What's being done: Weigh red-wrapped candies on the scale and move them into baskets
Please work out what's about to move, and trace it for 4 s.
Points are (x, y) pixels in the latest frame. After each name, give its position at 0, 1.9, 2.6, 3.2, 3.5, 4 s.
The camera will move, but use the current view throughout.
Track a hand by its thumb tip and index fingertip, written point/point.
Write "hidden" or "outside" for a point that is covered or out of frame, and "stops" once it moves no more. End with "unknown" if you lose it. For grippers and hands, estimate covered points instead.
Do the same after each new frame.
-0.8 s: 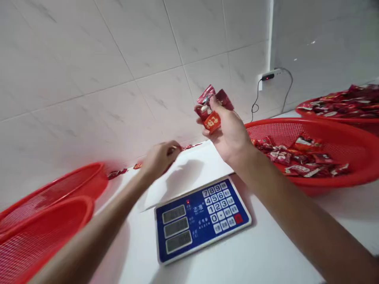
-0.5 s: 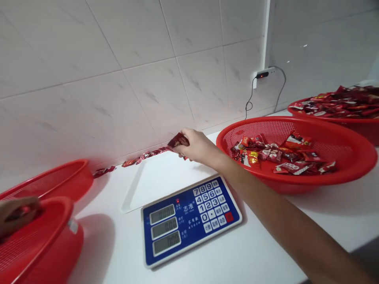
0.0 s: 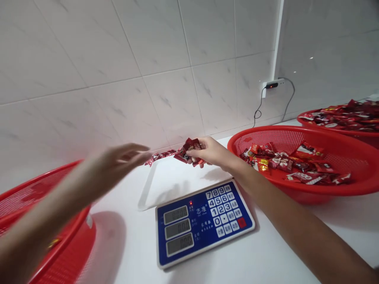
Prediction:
small orange-red candy: hidden (214, 138) (193, 135) (178, 147) stops
maroon candy with white label: hidden (174, 147) (178, 173) stops
right hand: (185, 153)/(185, 153) (208, 125)/(197, 127) (189, 138)/(185, 129) (170, 155)/(179, 158) (173, 136)/(189, 157) (174, 136)/(183, 155)

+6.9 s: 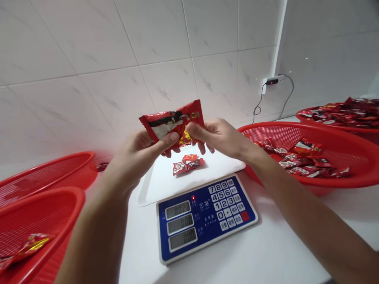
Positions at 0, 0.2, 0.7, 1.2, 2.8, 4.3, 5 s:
large red snack packet: (173, 126) (179, 116) (174, 111) (179, 133) (183, 142) (180, 163) (180, 163)
left hand: (185, 135)/(183, 137) (184, 132)/(178, 146) (179, 125)/(173, 141) (164, 132)/(169, 131) (189, 140)/(186, 141) (174, 153)/(169, 158) (183, 161)/(178, 163)
right hand: (182, 120)/(195, 143) (178, 115)/(202, 145) (178, 121)/(194, 141) (187, 123)/(183, 150) (187, 131)/(194, 138) unknown

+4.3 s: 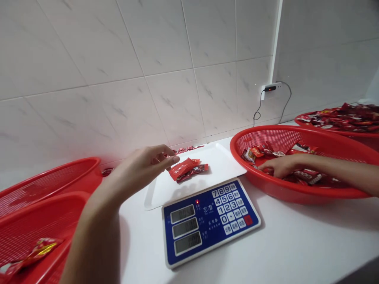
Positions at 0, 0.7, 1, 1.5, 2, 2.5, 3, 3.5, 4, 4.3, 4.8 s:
red and gold candy: hidden hidden (219, 135) (186, 162) (191, 148) (187, 149) hidden hidden hidden hidden hidden
dark red candy with pale label: hidden hidden (247, 153) (219, 170) (218, 157) (217, 158) (204, 154) (195, 149) (194, 154) (198, 147) (184, 147)
left hand: (179, 158)/(174, 163) (188, 167)/(182, 169) (188, 150)/(184, 153) (183, 156)/(177, 159) (189, 153)/(177, 154) (188, 151)/(176, 148) (213, 158)/(203, 169) (202, 144)/(201, 159) (208, 149)/(198, 164) (203, 153)/(197, 150) (189, 139)/(188, 153)

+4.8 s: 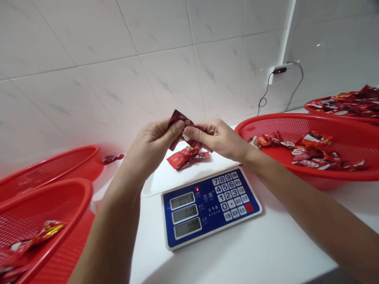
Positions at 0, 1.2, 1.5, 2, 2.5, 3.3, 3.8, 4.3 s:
handful of assorted red candies: hidden hidden (252, 106) (206, 129) (206, 128) (210, 123) (241, 113) hidden
left hand: (188, 122)/(187, 137) (193, 134)/(193, 142) (188, 126)/(186, 129) (192, 127)/(181, 132) (192, 126)/(182, 129) (184, 129)/(171, 139) (188, 130)/(177, 136) (189, 130)/(180, 136)

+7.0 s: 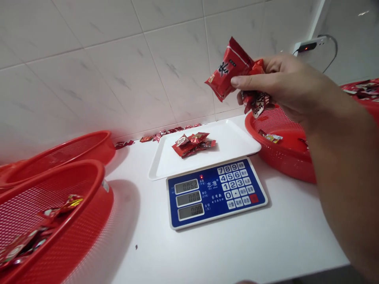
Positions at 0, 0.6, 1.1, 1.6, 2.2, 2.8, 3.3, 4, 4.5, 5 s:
red packet with black lettering: (229, 69) (227, 66) (228, 82) (212, 102) (268, 88) hidden hidden hidden hidden hidden
handful of assorted red candies: (256, 90) (256, 87) (252, 93) (234, 111) (296, 94) (307, 105) hidden hidden hidden hidden
yellow and white candy: (271, 137) (271, 137) (271, 137) (271, 137) (271, 137) (271, 137) (271, 137) (273, 96) (220, 139) (220, 139)
bunch of shiny red candies: hidden hidden hidden hidden (181, 135) (176, 121) (173, 117) (157, 112) (144, 95) (152, 97)
right hand: (228, 82)/(231, 87) (227, 80)/(230, 86) (226, 88)/(229, 92) (216, 110)/(211, 112) (265, 103)/(268, 102) (298, 116)/(314, 109) (286, 141)/(282, 125) (275, 106)/(276, 103) (214, 128)/(206, 107) (206, 140)/(198, 132)

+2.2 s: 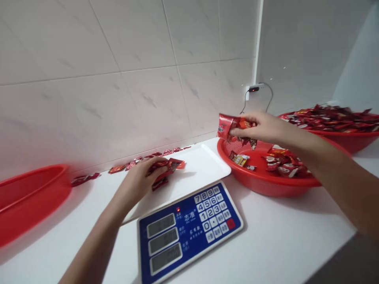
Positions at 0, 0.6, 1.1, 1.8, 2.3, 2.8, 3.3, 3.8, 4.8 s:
handful of assorted red candies: (246, 132) (258, 136) hidden hidden hidden hidden hidden hidden hidden
yellow and white candy: (240, 159) (240, 159) (240, 159) (234, 129) (196, 168) stops
bunch of shiny red candies: (156, 168) (150, 157) (146, 155) (129, 154) (111, 153) (119, 155) (118, 155) (123, 156) hidden
left hand: (168, 165)/(170, 164) (164, 154)/(162, 155) (158, 153)/(156, 151) (146, 151)/(144, 149) (138, 152)/(131, 138) (144, 155)/(139, 142) (143, 156)/(139, 142) (149, 158)/(146, 143) (172, 174)/(155, 151)
right hand: (226, 138)/(229, 136) (254, 144)/(263, 139) (251, 164)/(245, 151) (237, 136)/(237, 134) (189, 159)/(181, 139) (182, 172)/(174, 163) (173, 173)/(167, 170) (159, 163)/(153, 153) (239, 147)/(239, 145)

